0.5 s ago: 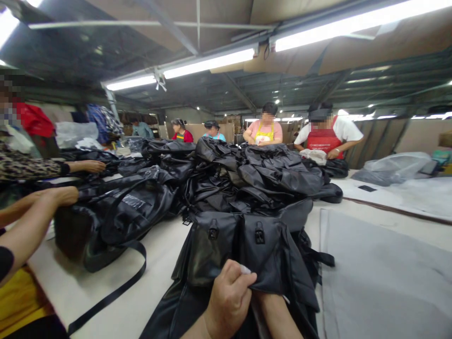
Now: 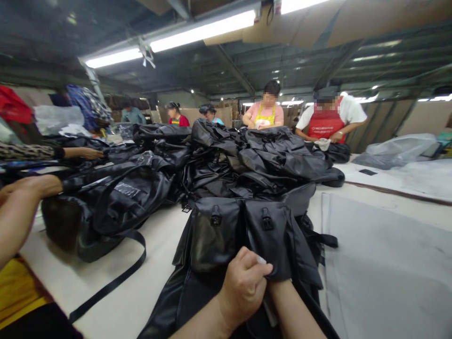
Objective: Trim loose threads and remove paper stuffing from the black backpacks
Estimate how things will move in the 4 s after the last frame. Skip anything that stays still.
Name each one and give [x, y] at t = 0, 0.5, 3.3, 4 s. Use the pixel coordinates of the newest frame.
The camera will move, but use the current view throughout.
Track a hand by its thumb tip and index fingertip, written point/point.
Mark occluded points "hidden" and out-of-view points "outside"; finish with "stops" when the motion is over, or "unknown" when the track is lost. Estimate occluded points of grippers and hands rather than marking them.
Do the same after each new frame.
black backpack with two buckled pockets: [239, 268] [233, 282] [240, 261] [238, 277]
left hand: [261, 269]/[274, 269] [249, 265]/[261, 259] [245, 237]/[240, 224] [265, 251]/[255, 223]

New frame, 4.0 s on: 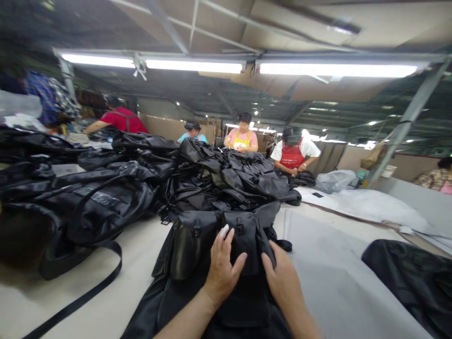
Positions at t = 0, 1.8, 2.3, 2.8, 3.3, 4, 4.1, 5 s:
black backpack with two buckled pockets: [218, 278] [198, 338] outside [203, 325] [207, 324] [220, 338] outside outside
left hand: [240, 254]/[234, 230] outside outside [144, 331]/[142, 291] [173, 272]/[183, 264] [206, 270]/[210, 269] [206, 271]/[209, 273] [193, 295]/[204, 276]
right hand: [261, 258]/[266, 245] outside outside/[172, 334] [186, 299]/[186, 306] [187, 275]/[185, 273] [216, 313]/[209, 319] [212, 303]/[205, 314] [195, 272]/[197, 267]

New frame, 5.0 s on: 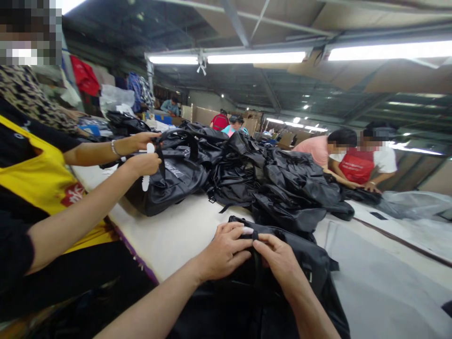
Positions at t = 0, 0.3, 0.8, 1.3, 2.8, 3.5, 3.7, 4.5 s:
left hand: [251, 255]/[259, 246] [259, 315]/[261, 244] [247, 260]/[257, 244] [252, 253]/[255, 245] [253, 251]/[254, 245] [247, 254]/[248, 251] [249, 256]/[254, 258] [252, 253]/[252, 256]
right hand: [254, 240]/[251, 238] [260, 240]/[257, 238] [266, 315]/[257, 303] [263, 311]/[253, 299] [261, 285]/[251, 278] [258, 233]/[256, 234] [258, 232]/[256, 235] [260, 238]/[256, 245]

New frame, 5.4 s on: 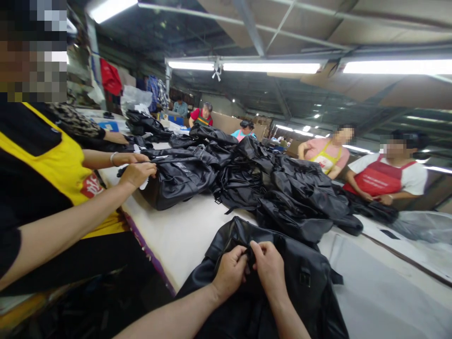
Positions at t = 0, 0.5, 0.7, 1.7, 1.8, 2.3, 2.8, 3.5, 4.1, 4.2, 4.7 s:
black backpack with two buckled pockets: [258, 287] [259, 282] [258, 283] [259, 289] [258, 292] [264, 321] [270, 322] [285, 321] [282, 320] stops
left hand: [248, 254]/[252, 258] [246, 255]/[251, 259] [247, 255]/[252, 259] [249, 254]/[252, 263] [250, 255]/[251, 267] [248, 258]/[247, 254] [295, 289]/[293, 284] [315, 271]/[310, 276] [305, 260]/[304, 267] [304, 260]/[304, 267] [304, 262]/[300, 266]
right hand: [254, 243]/[256, 252] [251, 252]/[251, 261] [249, 255]/[250, 261] [253, 248]/[254, 245] [253, 246]/[256, 243] outside/[311, 332] outside/[296, 337] [322, 312]/[306, 308] [319, 302]/[307, 307] [317, 300]/[307, 307] [314, 291]/[305, 297]

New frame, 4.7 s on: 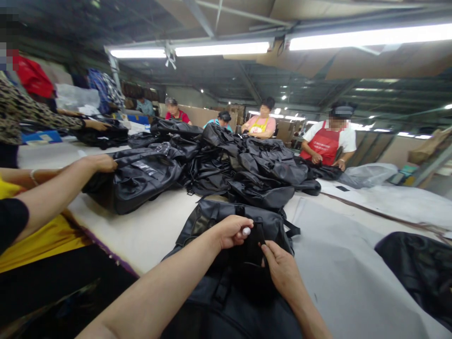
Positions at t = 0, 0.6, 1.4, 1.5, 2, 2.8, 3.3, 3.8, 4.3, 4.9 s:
left hand: [253, 223]/[250, 228] [262, 251]/[258, 242] [260, 239]/[262, 243] [259, 242]/[264, 243] [265, 231]/[263, 239] [261, 234]/[260, 242] [258, 239]/[259, 243] [254, 239]/[257, 245] [253, 241]/[257, 243] [251, 240]/[255, 242]
right hand: [262, 244]/[258, 251] [261, 224]/[264, 217] [267, 242]/[265, 241] [268, 253]/[264, 249] [270, 260]/[261, 253] [266, 233]/[264, 235] [265, 231]/[265, 242] [261, 234]/[264, 246] [261, 231]/[263, 241] [257, 230]/[260, 240]

